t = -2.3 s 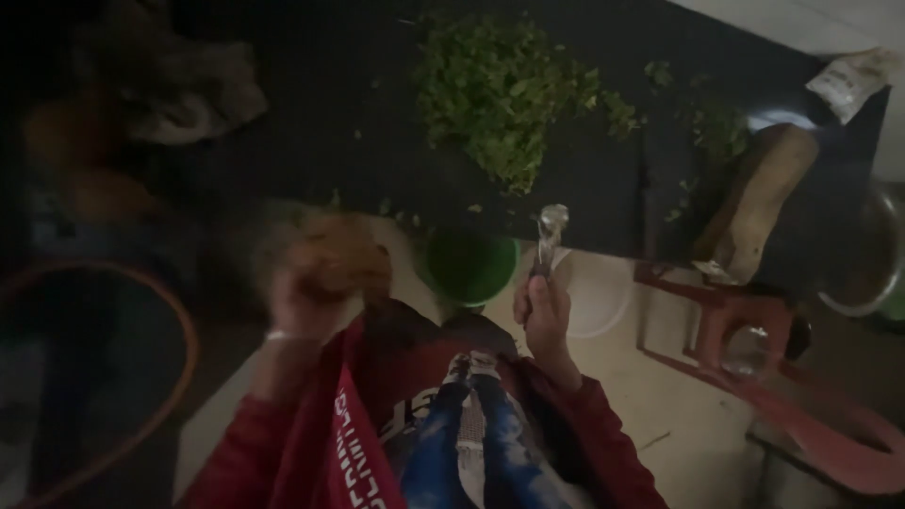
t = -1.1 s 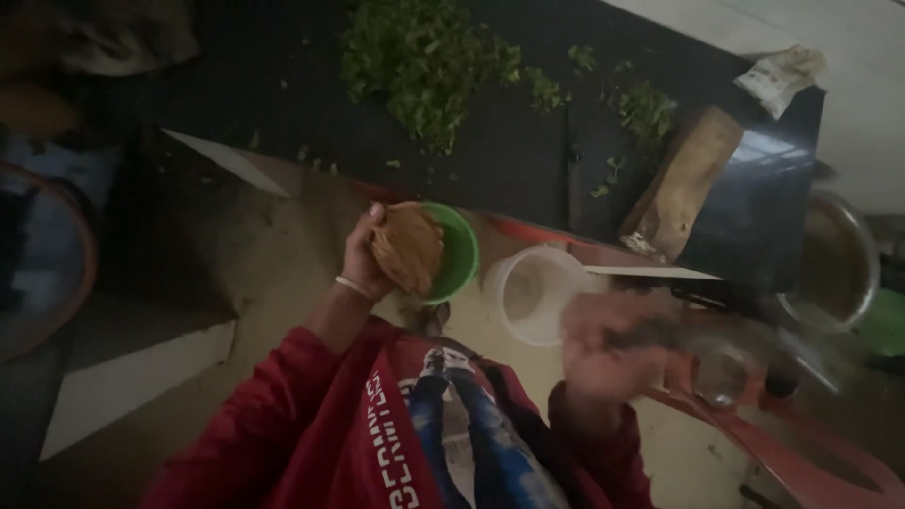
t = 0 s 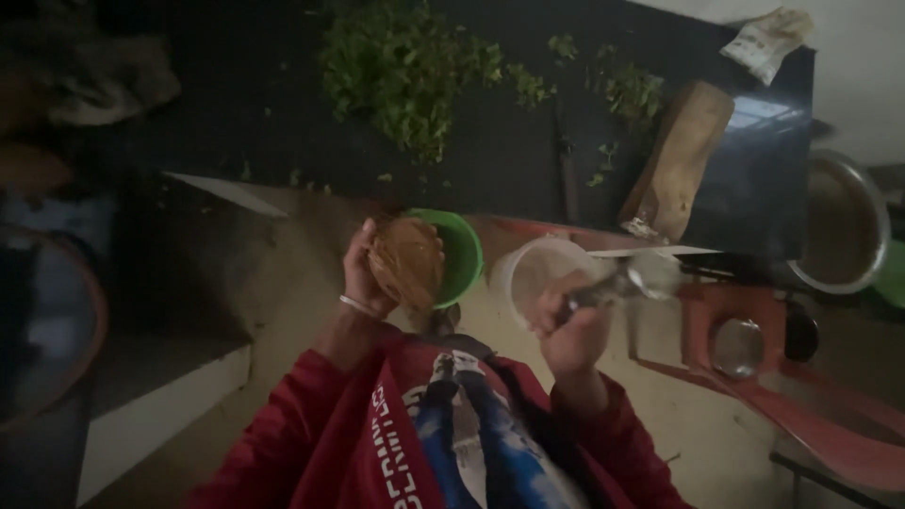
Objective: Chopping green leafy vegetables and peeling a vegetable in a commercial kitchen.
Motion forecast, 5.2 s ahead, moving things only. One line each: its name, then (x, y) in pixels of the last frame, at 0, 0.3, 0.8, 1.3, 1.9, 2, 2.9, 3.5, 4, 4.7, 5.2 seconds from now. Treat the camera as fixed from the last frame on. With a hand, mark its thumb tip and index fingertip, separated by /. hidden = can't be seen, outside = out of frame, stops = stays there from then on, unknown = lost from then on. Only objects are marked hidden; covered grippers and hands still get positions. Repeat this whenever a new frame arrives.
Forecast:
brown coconut: (407, 260) (411, 261) (402, 254) (384, 265) (415, 260) (418, 258) (429, 251) (425, 264) (448, 265) (426, 247) (437, 251)
steel pestle: (617, 287) (654, 289) (517, 261) (510, 279) (604, 264) (746, 288) (789, 337) (556, 277) (517, 236) (514, 248) (891, 471)
left hand: (364, 220)/(420, 221) (369, 218)/(411, 216) (355, 217)/(403, 213) (333, 223)/(390, 226) (374, 212)/(421, 209) (378, 210)/(417, 206) (395, 200)/(443, 211) (387, 212)/(430, 218) (413, 221)/(451, 215) (384, 208)/(438, 212) (404, 204)/(446, 206)
right hand: (587, 306)/(562, 288) (628, 328)/(579, 317) (490, 344)/(505, 325) (536, 299)/(524, 291) (607, 306)/(572, 305) (677, 302)/(645, 320) (639, 296)/(650, 283) (540, 297)/(523, 320) (462, 291)/(484, 262) (503, 287)/(492, 282) (473, 293)/(479, 300)

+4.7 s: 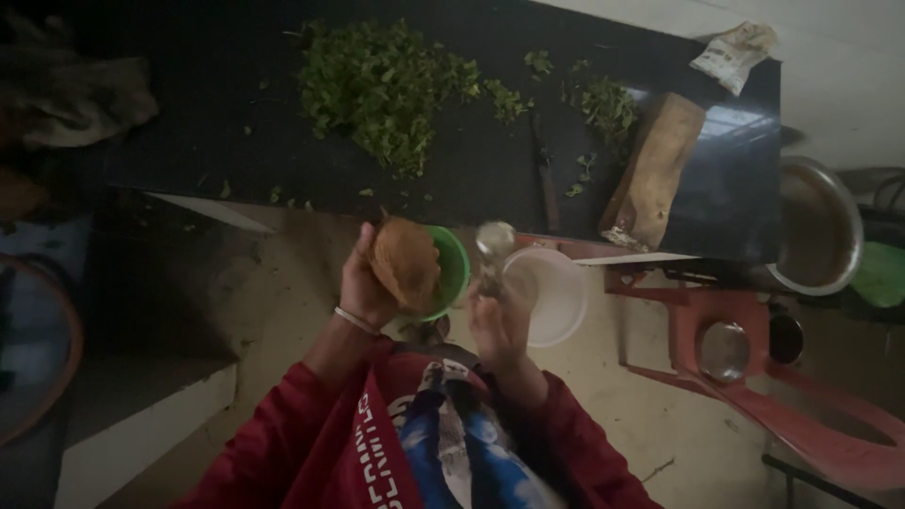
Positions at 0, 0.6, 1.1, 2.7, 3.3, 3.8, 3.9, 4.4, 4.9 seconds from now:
brown coconut: (406, 263) (417, 267) (399, 261) (399, 276) (394, 268) (392, 261) (389, 269) (408, 267) (394, 270)
steel pestle: (492, 262) (861, 467) (769, 387) (472, 314) (516, 296) (451, 288) (499, 284) (445, 294) (573, 293)
left hand: (363, 226)/(417, 228) (382, 222)/(424, 223) (362, 209)/(410, 214) (373, 231)/(409, 231) (371, 236)/(404, 236) (373, 235)/(405, 237) (360, 231)/(396, 235) (379, 232)/(416, 233) (365, 233)/(404, 227)
right hand: (482, 301)/(472, 295) (454, 307)/(462, 314) (612, 325)/(597, 311) (476, 341)/(488, 346) (511, 321)/(511, 324) (467, 315)/(470, 315) (493, 312)/(501, 312) (468, 349)/(476, 321) (585, 333)/(543, 325)

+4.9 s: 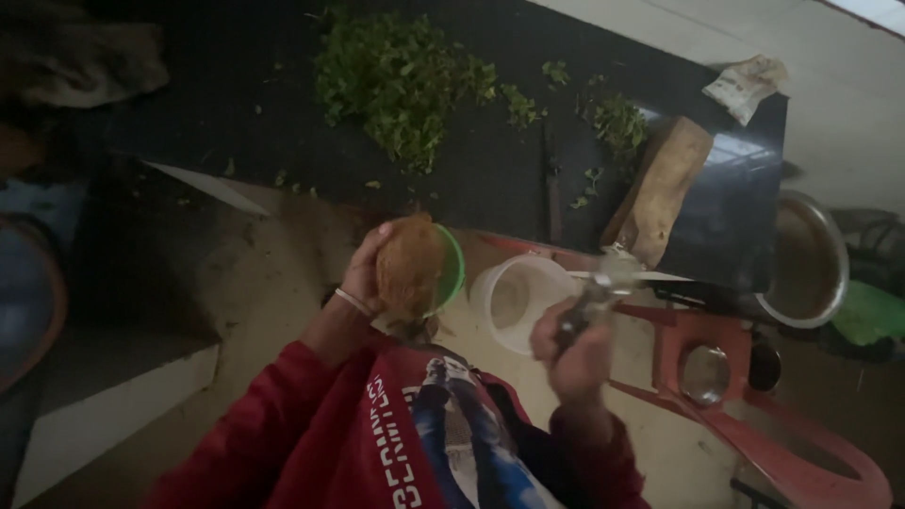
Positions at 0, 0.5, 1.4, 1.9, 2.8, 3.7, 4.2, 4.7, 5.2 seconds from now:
brown coconut: (410, 264) (432, 255) (415, 266) (418, 265) (424, 264) (415, 260) (422, 259) (420, 274) (415, 276)
steel pestle: (594, 300) (454, 268) (608, 292) (538, 299) (778, 434) (491, 286) (586, 290) (493, 270) (461, 286)
left hand: (385, 225)/(422, 221) (402, 216)/(442, 225) (386, 222)/(426, 224) (384, 230)/(431, 224) (399, 220)/(445, 230) (385, 213)/(429, 223) (386, 213)/(435, 219) (391, 226)/(434, 234) (405, 234)/(443, 243)
right hand: (606, 340)/(560, 329) (480, 311)/(478, 310) (576, 320)/(547, 313) (526, 324)/(505, 338) (701, 406)/(654, 384) (493, 320)/(487, 339) (585, 332)/(548, 329) (514, 311)/(505, 330) (483, 323)/(482, 342)

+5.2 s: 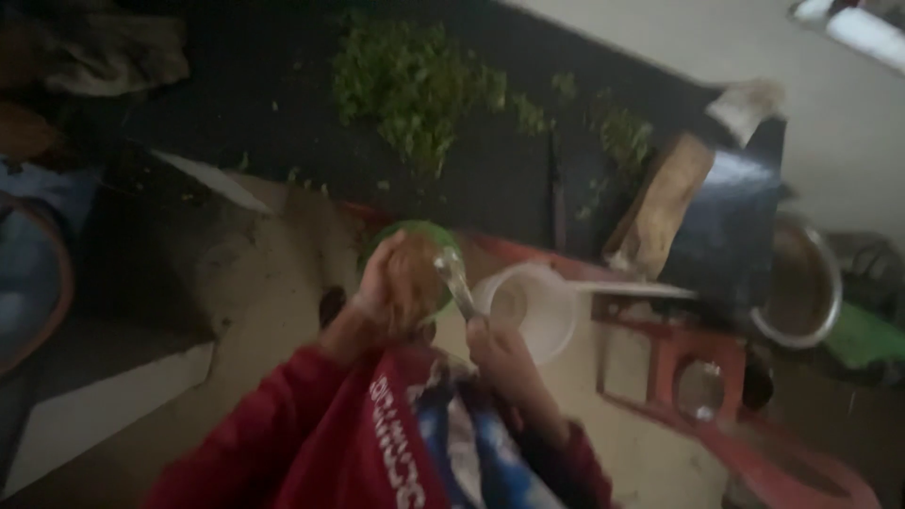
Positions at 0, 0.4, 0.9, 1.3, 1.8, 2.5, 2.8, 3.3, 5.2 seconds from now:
brown coconut: (416, 277) (424, 262) (420, 262) (427, 262) (427, 264) (424, 272) (427, 271) (418, 265) (422, 279)
steel pestle: (460, 290) (707, 447) (623, 312) (565, 327) (507, 296) (579, 287) (588, 393) (699, 451) (469, 286)
left hand: (408, 234)/(445, 245) (404, 219)/(443, 226) (394, 220)/(434, 229) (402, 227)/(440, 233) (411, 230)/(438, 227) (408, 229)/(437, 236) (412, 231)/(439, 228) (405, 221)/(431, 219) (410, 232)/(437, 233)
right hand: (479, 327)/(478, 346) (533, 362)/(532, 346) (584, 353)/(552, 336) (548, 356)/(522, 346) (519, 329)/(508, 340) (545, 333)/(546, 324) (553, 380)/(534, 349) (620, 422)/(577, 375) (499, 317)/(513, 320)

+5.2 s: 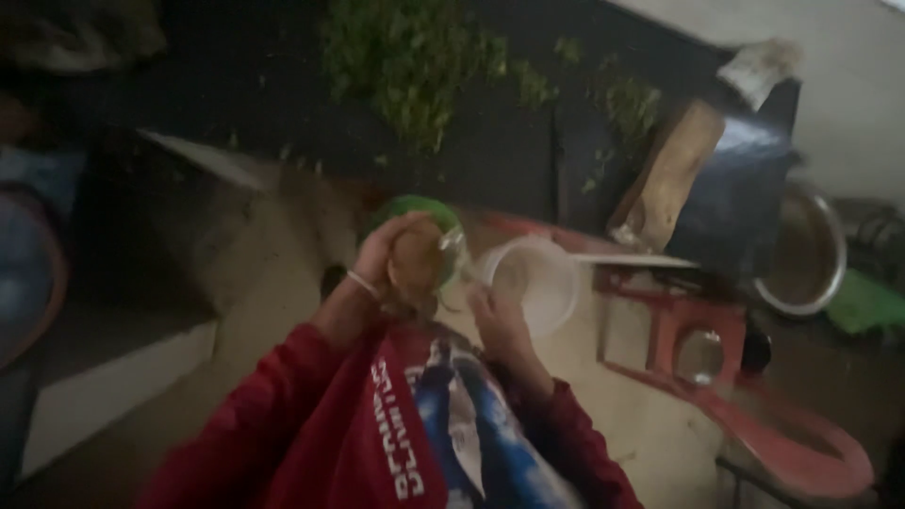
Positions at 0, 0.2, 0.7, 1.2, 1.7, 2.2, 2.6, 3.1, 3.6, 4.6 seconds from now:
brown coconut: (417, 262) (410, 251) (411, 249) (393, 247) (393, 258) (374, 248) (388, 262) (402, 274) (405, 276) (409, 277)
steel pestle: (465, 269) (528, 253) (661, 328) (561, 267) (481, 266) (446, 271) (521, 251) (464, 243) (449, 250) (479, 255)
left hand: (404, 213)/(433, 215) (398, 215)/(424, 214) (385, 207)/(427, 214) (377, 208)/(411, 215) (373, 209)/(416, 222) (362, 216)/(404, 223) (374, 222)/(412, 220) (396, 237)/(425, 225) (396, 236)/(430, 230) (388, 231)/(435, 231)
right hand: (495, 301)/(509, 304) (497, 297)/(507, 299) (624, 355)/(575, 322) (538, 327)/(515, 312) (480, 313)/(479, 318) (450, 302)/(457, 305) (482, 284)/(483, 295) (432, 284)/(442, 271) (430, 289)/(437, 272) (441, 297)/(452, 275)

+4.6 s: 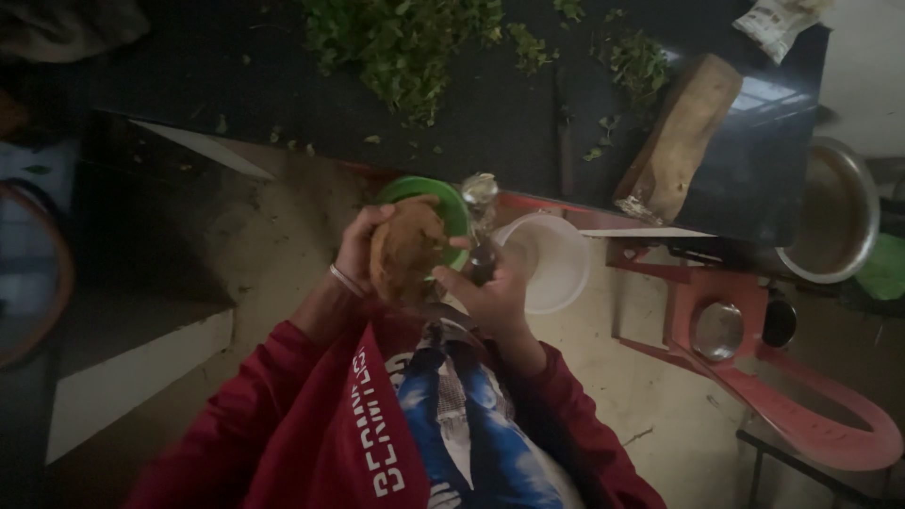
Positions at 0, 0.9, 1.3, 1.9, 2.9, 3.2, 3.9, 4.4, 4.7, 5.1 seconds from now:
brown coconut: (409, 252) (386, 231) (412, 244) (407, 231) (405, 227) (415, 232) (413, 251) (421, 230) (415, 238) (414, 241)
steel pestle: (481, 226) (491, 246) (478, 215) (477, 218) (519, 261) (543, 354) (461, 264) (442, 265) (628, 406) (478, 269)
left hand: (383, 205)/(435, 203) (356, 187)/(404, 183) (388, 203)/(431, 195) (385, 193)/(419, 196) (390, 191)/(420, 185) (394, 184)/(423, 182) (406, 208)/(434, 205) (397, 204)/(433, 198) (398, 192)/(429, 188) (403, 204)/(434, 198)
right hand: (443, 271)/(453, 248) (459, 287)/(465, 289) (446, 263)/(457, 254) (459, 268)/(456, 273) (516, 308)/(510, 304) (465, 330)/(498, 324) (472, 299)/(473, 297) (449, 312)/(454, 300) (489, 320)/(496, 315) (480, 306)/(478, 295)

